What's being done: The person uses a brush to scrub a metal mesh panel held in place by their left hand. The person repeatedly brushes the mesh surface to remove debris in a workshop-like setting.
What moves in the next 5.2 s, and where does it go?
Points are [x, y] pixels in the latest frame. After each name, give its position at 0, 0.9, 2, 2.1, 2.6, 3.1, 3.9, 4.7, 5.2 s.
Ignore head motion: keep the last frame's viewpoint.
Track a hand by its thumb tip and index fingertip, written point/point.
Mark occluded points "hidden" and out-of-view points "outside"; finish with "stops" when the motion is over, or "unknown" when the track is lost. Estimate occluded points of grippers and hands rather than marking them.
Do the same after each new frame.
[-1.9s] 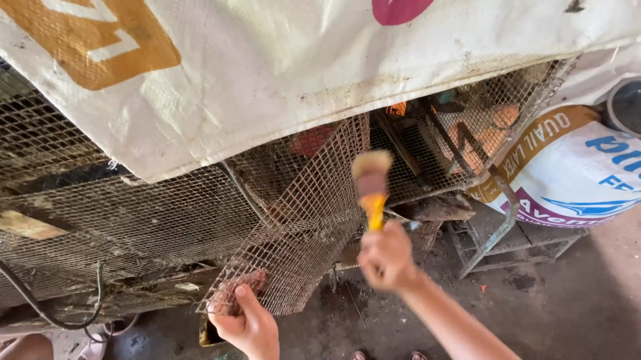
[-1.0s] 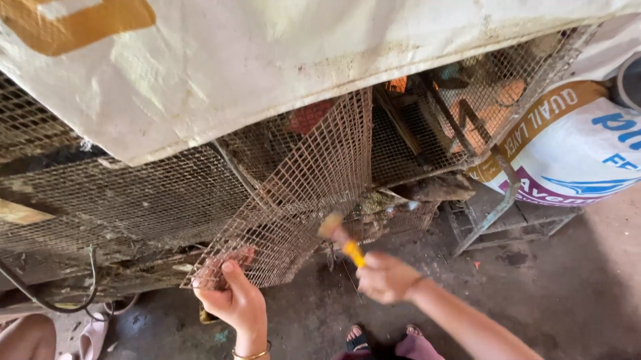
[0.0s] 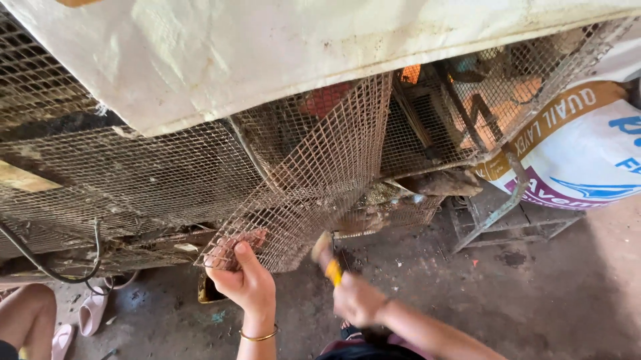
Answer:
paintbrush with yellow handle: [332, 268] [356, 229] [372, 211] [374, 229] [377, 188] [403, 149] [378, 193] [377, 187] [354, 232]
wire mesh door panel: [312, 182] [312, 180] [308, 187] [309, 187] [307, 194] [308, 192] [307, 190] [303, 185] [309, 189]
left hand: [239, 245]/[237, 261] [239, 242]/[236, 256] [239, 240]/[229, 243] [238, 240]/[228, 240] [245, 247]/[235, 252] [246, 247]/[235, 252] [250, 248]/[239, 258] [242, 244]/[195, 253] [238, 246]/[218, 249]
right hand: [336, 302]/[350, 305] [355, 261]/[369, 268] [356, 234]/[363, 244] [360, 236]/[363, 248] [366, 220]/[365, 227] [409, 215]/[395, 218] [366, 220]/[363, 230] [390, 232]/[377, 243] [360, 261]/[360, 275]

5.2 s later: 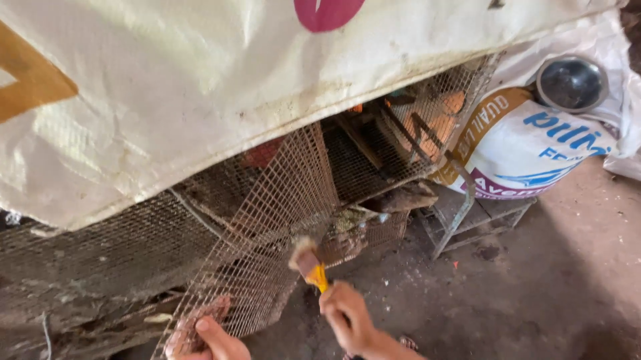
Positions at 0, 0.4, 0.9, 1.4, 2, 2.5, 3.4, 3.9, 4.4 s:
paintbrush with yellow handle: [316, 275] [315, 299] [304, 310] [295, 323] [301, 326] [309, 327] [310, 268] [343, 259] [347, 239]
left hand: [198, 317]/[178, 325] [203, 317]/[195, 324] [209, 323]/[208, 334] [203, 321]/[208, 341] [203, 319]/[199, 324] [197, 314]/[192, 319] [214, 324]/[205, 328] [209, 323]/[190, 326] [212, 321]/[202, 325]
right hand: [326, 304]/[328, 318] [320, 311]/[324, 328] [317, 319]/[319, 339] [303, 336]/[307, 351] [299, 344]/[314, 356] [310, 340]/[318, 353] [336, 313]/[329, 320] [378, 312]/[366, 311] [378, 289]/[373, 290]

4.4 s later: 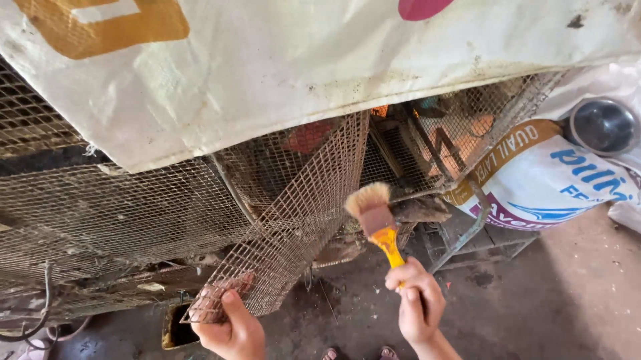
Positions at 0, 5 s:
paintbrush with yellow handle: [384, 237] [348, 232]
wire mesh door panel: [290, 222] [278, 224]
right hand: [412, 291]/[402, 292] [356, 276]/[354, 284]

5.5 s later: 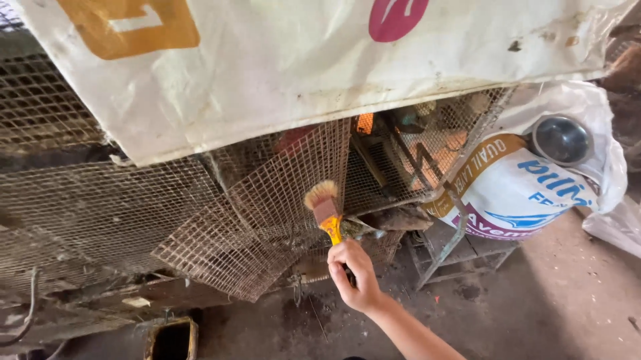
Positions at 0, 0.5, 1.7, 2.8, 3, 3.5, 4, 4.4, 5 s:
paintbrush with yellow handle: [330, 225] [330, 227] [326, 232] [344, 239] [357, 203] [352, 206] [346, 234] [347, 229] [340, 252]
wire mesh door panel: [263, 217] [263, 217] [278, 233] [282, 224] [282, 218] [285, 219] stops
right hand: [332, 264]/[332, 274] [334, 265]/[334, 274] [338, 269]/[329, 282] [350, 237]/[345, 249] [369, 232]/[357, 237] [359, 230]/[349, 235] [351, 239]/[346, 246] [348, 244]/[342, 245] [341, 254]/[336, 255]

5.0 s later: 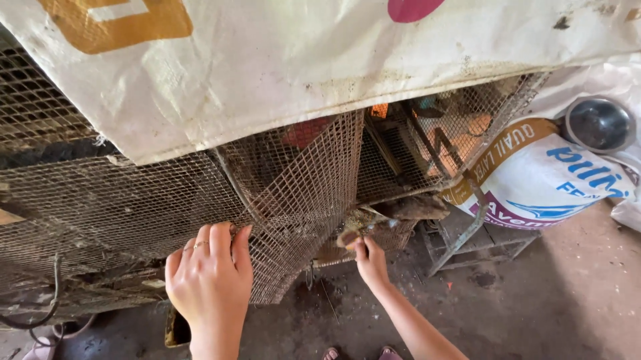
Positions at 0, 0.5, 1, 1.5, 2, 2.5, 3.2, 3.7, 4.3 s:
paintbrush with yellow handle: [353, 241] [361, 211] [358, 208] [366, 204] [355, 210] [348, 219] [345, 233] [375, 212] [362, 230]
left hand: [248, 226]/[229, 236] [247, 226]/[228, 234] [244, 226]/[228, 234] [243, 224]/[226, 235] [244, 226]/[228, 235] [244, 225]/[228, 235] [251, 230]/[234, 238] [253, 233]/[236, 242] [251, 261]/[225, 220]
right hand: [354, 244]/[349, 244] [369, 251]/[370, 236] [378, 240]/[382, 231] [382, 241]/[384, 231] [384, 248]/[386, 235] [381, 249]/[382, 236] [372, 273]/[372, 263] [400, 247]/[400, 235] [386, 266]/[382, 255]

